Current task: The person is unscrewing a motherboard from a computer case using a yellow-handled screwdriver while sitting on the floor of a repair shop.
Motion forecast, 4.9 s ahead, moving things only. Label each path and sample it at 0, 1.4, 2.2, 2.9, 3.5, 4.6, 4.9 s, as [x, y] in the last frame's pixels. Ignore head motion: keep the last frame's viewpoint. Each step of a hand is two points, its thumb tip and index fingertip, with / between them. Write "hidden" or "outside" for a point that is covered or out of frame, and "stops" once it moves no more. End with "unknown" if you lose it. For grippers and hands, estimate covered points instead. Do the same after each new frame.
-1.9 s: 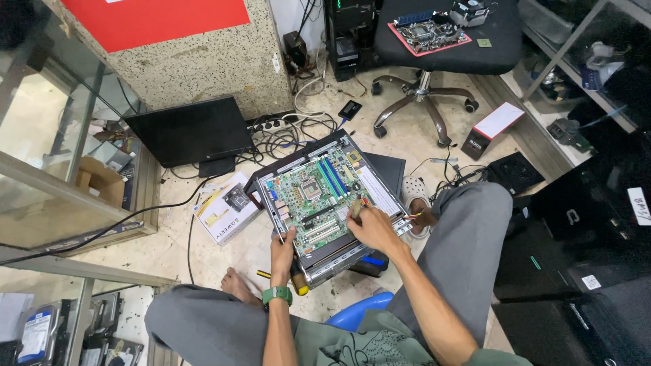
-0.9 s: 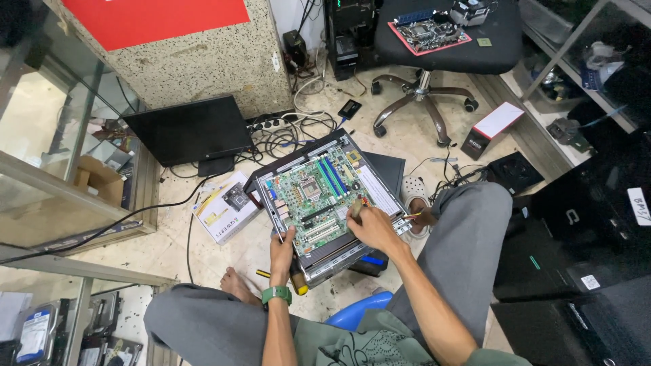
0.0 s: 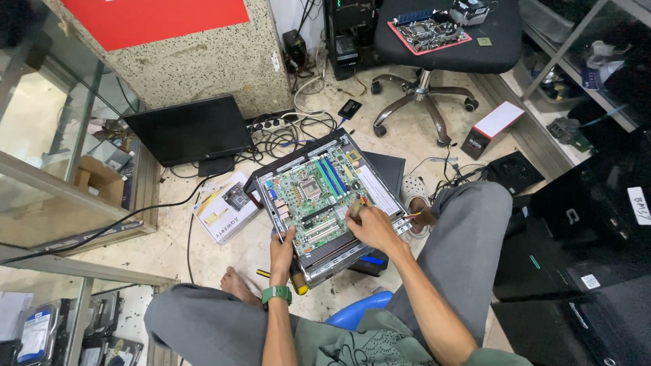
long yellow-handled screwdriver: [280, 237] [280, 236] [280, 236] [280, 236] [280, 237] [280, 237] [264, 226]
left hand: [293, 227]/[287, 236] [293, 227]/[288, 236] [293, 227]/[288, 236] [293, 228]/[288, 236] [293, 227]/[288, 236] [294, 228]/[288, 235] [271, 223]/[274, 232]
right hand: [345, 216]/[356, 230] [346, 218]/[356, 229] [347, 218]/[356, 229] [346, 218]/[356, 231] [347, 220]/[355, 229] [347, 217]/[357, 230] [357, 204]/[356, 202]

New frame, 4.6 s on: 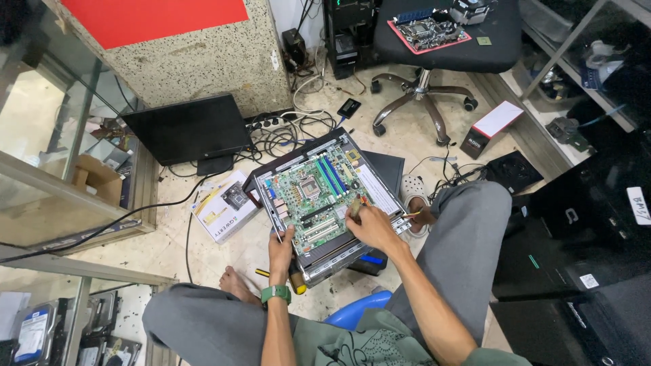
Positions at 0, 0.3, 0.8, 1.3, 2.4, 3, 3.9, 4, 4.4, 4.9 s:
long yellow-handled screwdriver: [278, 237] [262, 226] [310, 220] stops
left hand: [292, 227]/[286, 235] [269, 222]/[272, 232] [316, 227]/[308, 228] [327, 234]/[313, 228] stops
right hand: [345, 217]/[356, 230] [356, 204]/[354, 201] [352, 212]/[353, 211] [352, 213]/[354, 214] [350, 214]/[358, 226] stops

